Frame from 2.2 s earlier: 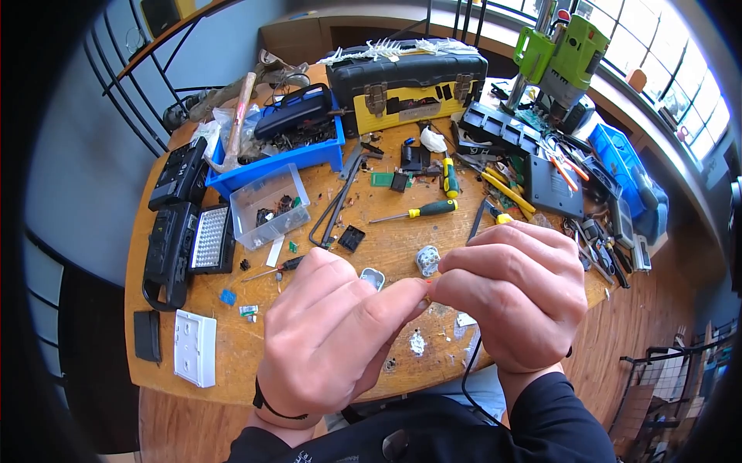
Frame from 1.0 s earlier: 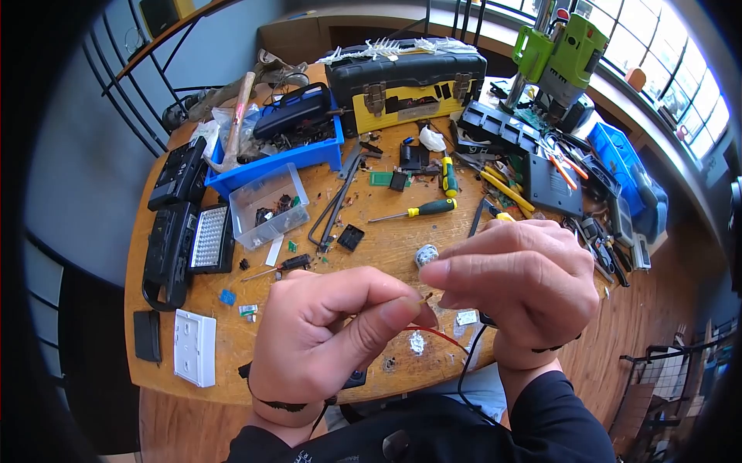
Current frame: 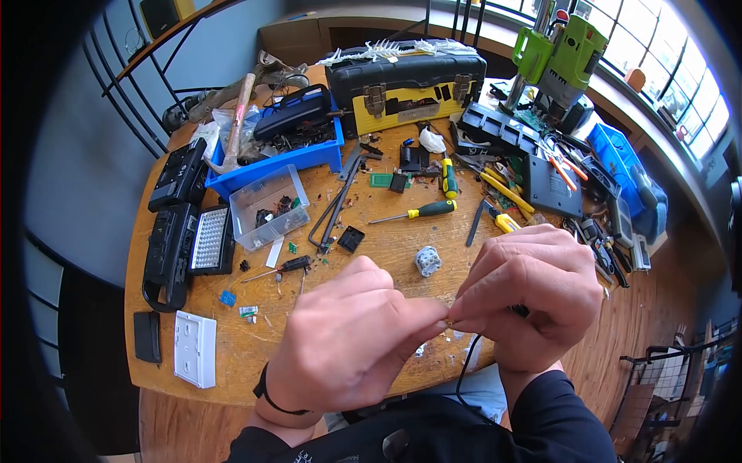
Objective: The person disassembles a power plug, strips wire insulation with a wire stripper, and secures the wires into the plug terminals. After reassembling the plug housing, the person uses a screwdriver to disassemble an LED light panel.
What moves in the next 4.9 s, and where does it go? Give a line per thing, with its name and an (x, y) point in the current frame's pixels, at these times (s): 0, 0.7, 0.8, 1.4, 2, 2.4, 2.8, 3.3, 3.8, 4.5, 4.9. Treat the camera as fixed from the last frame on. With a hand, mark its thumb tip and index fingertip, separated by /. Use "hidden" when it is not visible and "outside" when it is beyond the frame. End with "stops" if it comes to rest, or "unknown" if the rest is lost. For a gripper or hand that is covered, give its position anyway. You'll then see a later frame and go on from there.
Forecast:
red and yellow wires: (448, 321) (443, 282) (417, 266) (398, 272) (389, 268) (404, 267) (387, 264) (409, 273) (417, 295) (403, 272) (369, 275)
left hand: (440, 325)/(446, 308) (432, 289)/(423, 272) (405, 275)/(395, 261) (376, 268)/(378, 258) (370, 271)/(362, 263) (391, 270)/(379, 252) (376, 267)/(362, 254) (395, 272)/(378, 263) (407, 291)/(393, 277) (386, 272)/(368, 259) (352, 279)/(336, 255)
right hand: (451, 324)/(470, 306) (450, 311)/(477, 258) (456, 292)/(483, 248) (436, 286)/(452, 265) (467, 261)/(482, 245) (421, 285)/(441, 254) (449, 259)/(466, 251) (412, 282)/(425, 259) (421, 291)/(453, 298) (431, 278)/(435, 259) (431, 278)/(425, 278)

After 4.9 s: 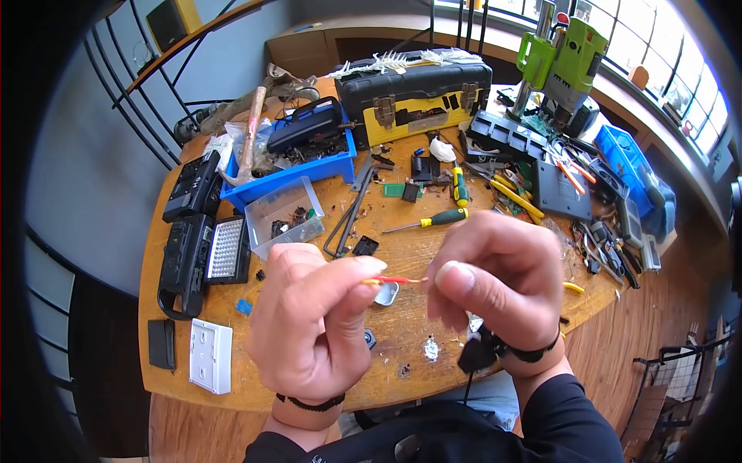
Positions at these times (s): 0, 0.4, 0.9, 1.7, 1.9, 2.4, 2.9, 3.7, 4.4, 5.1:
red and yellow wires: (386, 280) (393, 271) (384, 282) (401, 288) (406, 298) (400, 273) (415, 300) (405, 271) (381, 263) (384, 274)
left hand: (371, 284)/(356, 263) (376, 269)/(368, 265) (378, 276)/(364, 264) (390, 284)/(373, 268) (394, 293)/(379, 274) (380, 266)/(374, 269) (407, 289)/(393, 272) (390, 268)/(378, 270) (360, 262)/(355, 261) (359, 272)/(355, 276)
right hand: (442, 282)/(438, 282) (423, 272)/(440, 235) (442, 311)/(444, 313) (425, 306)/(435, 298) (468, 292)/(457, 317) (437, 291)/(432, 253) (452, 309)/(450, 315) (441, 275)/(438, 247) (430, 272)/(418, 254) (429, 276)/(413, 260)

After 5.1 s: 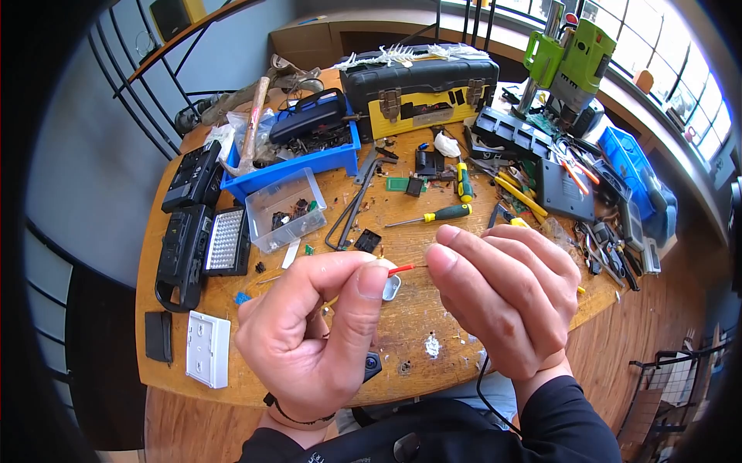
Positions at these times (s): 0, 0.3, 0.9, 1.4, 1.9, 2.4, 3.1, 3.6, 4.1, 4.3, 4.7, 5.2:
red and yellow wires: (397, 269) (405, 274) (442, 288) (444, 308) (450, 321) (454, 327) (448, 301) (453, 303) (458, 310) (453, 314) (431, 300) (437, 304)
left hand: (371, 265)/(365, 270) (380, 273)/(369, 270) (439, 292)/(431, 271) (436, 303)/(423, 299) (446, 317)/(431, 314) (456, 327)/(441, 307) (440, 302)/(419, 294) (447, 307)/(420, 293) (453, 305)/(436, 292) (446, 313)/(438, 298) (419, 298)/(400, 305) (424, 304)/(418, 306)
right hand: (441, 272)/(429, 254) (445, 265)/(445, 248) (482, 273)/(453, 273) (474, 309)/(477, 283) (470, 319)/(475, 304) (472, 320)/(482, 307) (484, 286)/(484, 256) (471, 301)/(473, 281) (488, 307)/(483, 297) (495, 296)/(474, 300) (471, 283)/(484, 258) (476, 293)/(468, 274)

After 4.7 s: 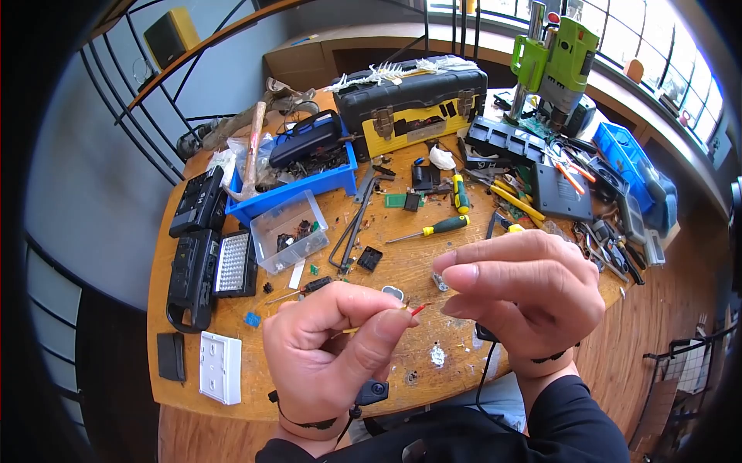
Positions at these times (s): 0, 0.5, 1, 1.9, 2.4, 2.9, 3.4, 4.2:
red and yellow wires: (413, 311) (419, 314) (432, 328) (434, 320) (421, 314) (428, 318) stops
left hand: (399, 310)/(388, 317) (406, 315)/(404, 317) (423, 328)/(414, 329) (430, 322)/(419, 312) (410, 320)/(384, 315) (419, 325)/(404, 316) (425, 326)/(411, 321) (423, 329)/(409, 324)
right hand: (451, 294)/(454, 272) (457, 303)/(443, 287) (457, 312)/(449, 305) (450, 313)/(461, 303) (479, 273)/(493, 249) (461, 310)/(456, 298) (454, 318)/(459, 296) (455, 325)/(451, 302)

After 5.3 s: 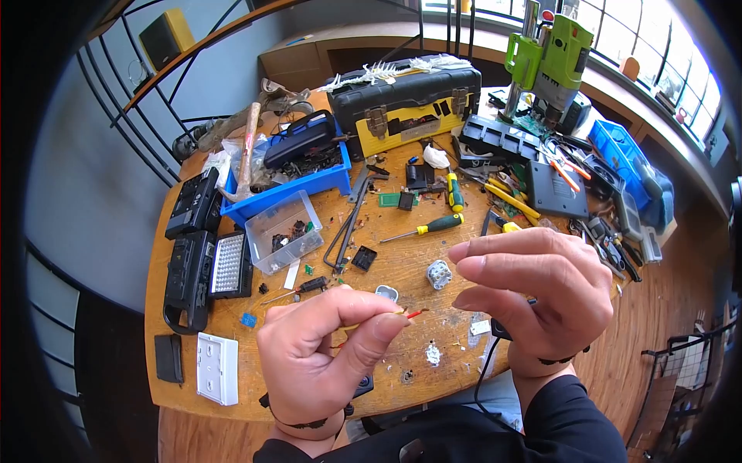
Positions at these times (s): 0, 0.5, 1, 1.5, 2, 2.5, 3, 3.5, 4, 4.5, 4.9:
red and yellow wires: (410, 314) (410, 317) (414, 318) (421, 312) (419, 314) (411, 312) (437, 389) (463, 414) (456, 426) (491, 431) (491, 423)
left hand: (405, 316)/(385, 315) (401, 321)/(391, 320) (408, 324)/(398, 323) (409, 319)/(400, 307) (413, 314)/(407, 302) (403, 310)/(392, 297) (414, 412)/(416, 381) (456, 422)/(470, 418) (443, 436)/(463, 431) (483, 441)/(492, 426) (490, 439)/(489, 426)
right hand: (460, 295)/(472, 263) (437, 313)/(428, 289) (440, 324)/(430, 299) (439, 316)/(442, 291) (426, 327)/(430, 300) (403, 333)/(422, 282) (428, 396)/(404, 333) (467, 429)/(451, 414) (463, 424)/(455, 420) (498, 436)/(497, 431) (487, 430)/(493, 419)

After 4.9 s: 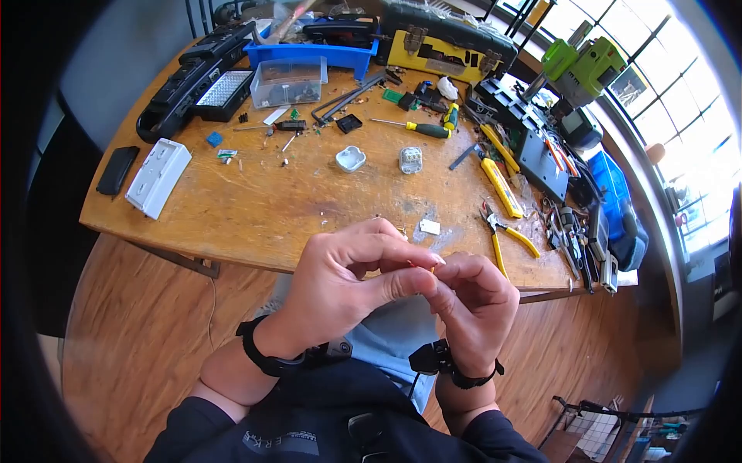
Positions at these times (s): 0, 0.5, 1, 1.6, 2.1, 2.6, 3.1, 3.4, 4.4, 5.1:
red and yellow wires: (431, 270) (426, 261) (479, 273) (461, 209) (383, 122) (373, 142) (366, 146) (363, 149) (361, 155) (356, 148)
grey plug body with brass terminals: (410, 160) (410, 160) (410, 160) (382, 135) (331, 126) (334, 134) (339, 142) (341, 146) stops
left hand: (426, 287)/(430, 263) (414, 270)/(420, 251) (386, 165)/(432, 138) (382, 160)/(392, 122) (325, 145)/(335, 99) (327, 159)/(343, 108) (330, 167)/(349, 118) (328, 168)/(351, 122) (329, 175)/(353, 126) (332, 165)/(351, 124)
right hand: (420, 288)/(432, 274) (415, 283)/(422, 273) (473, 284)/(477, 280) (457, 223)/(462, 217) (386, 128)/(389, 124) (376, 148)/(378, 139) (369, 152)/(372, 144) (365, 155)/(368, 144) (366, 163)/(371, 148) (362, 159)/(367, 137)

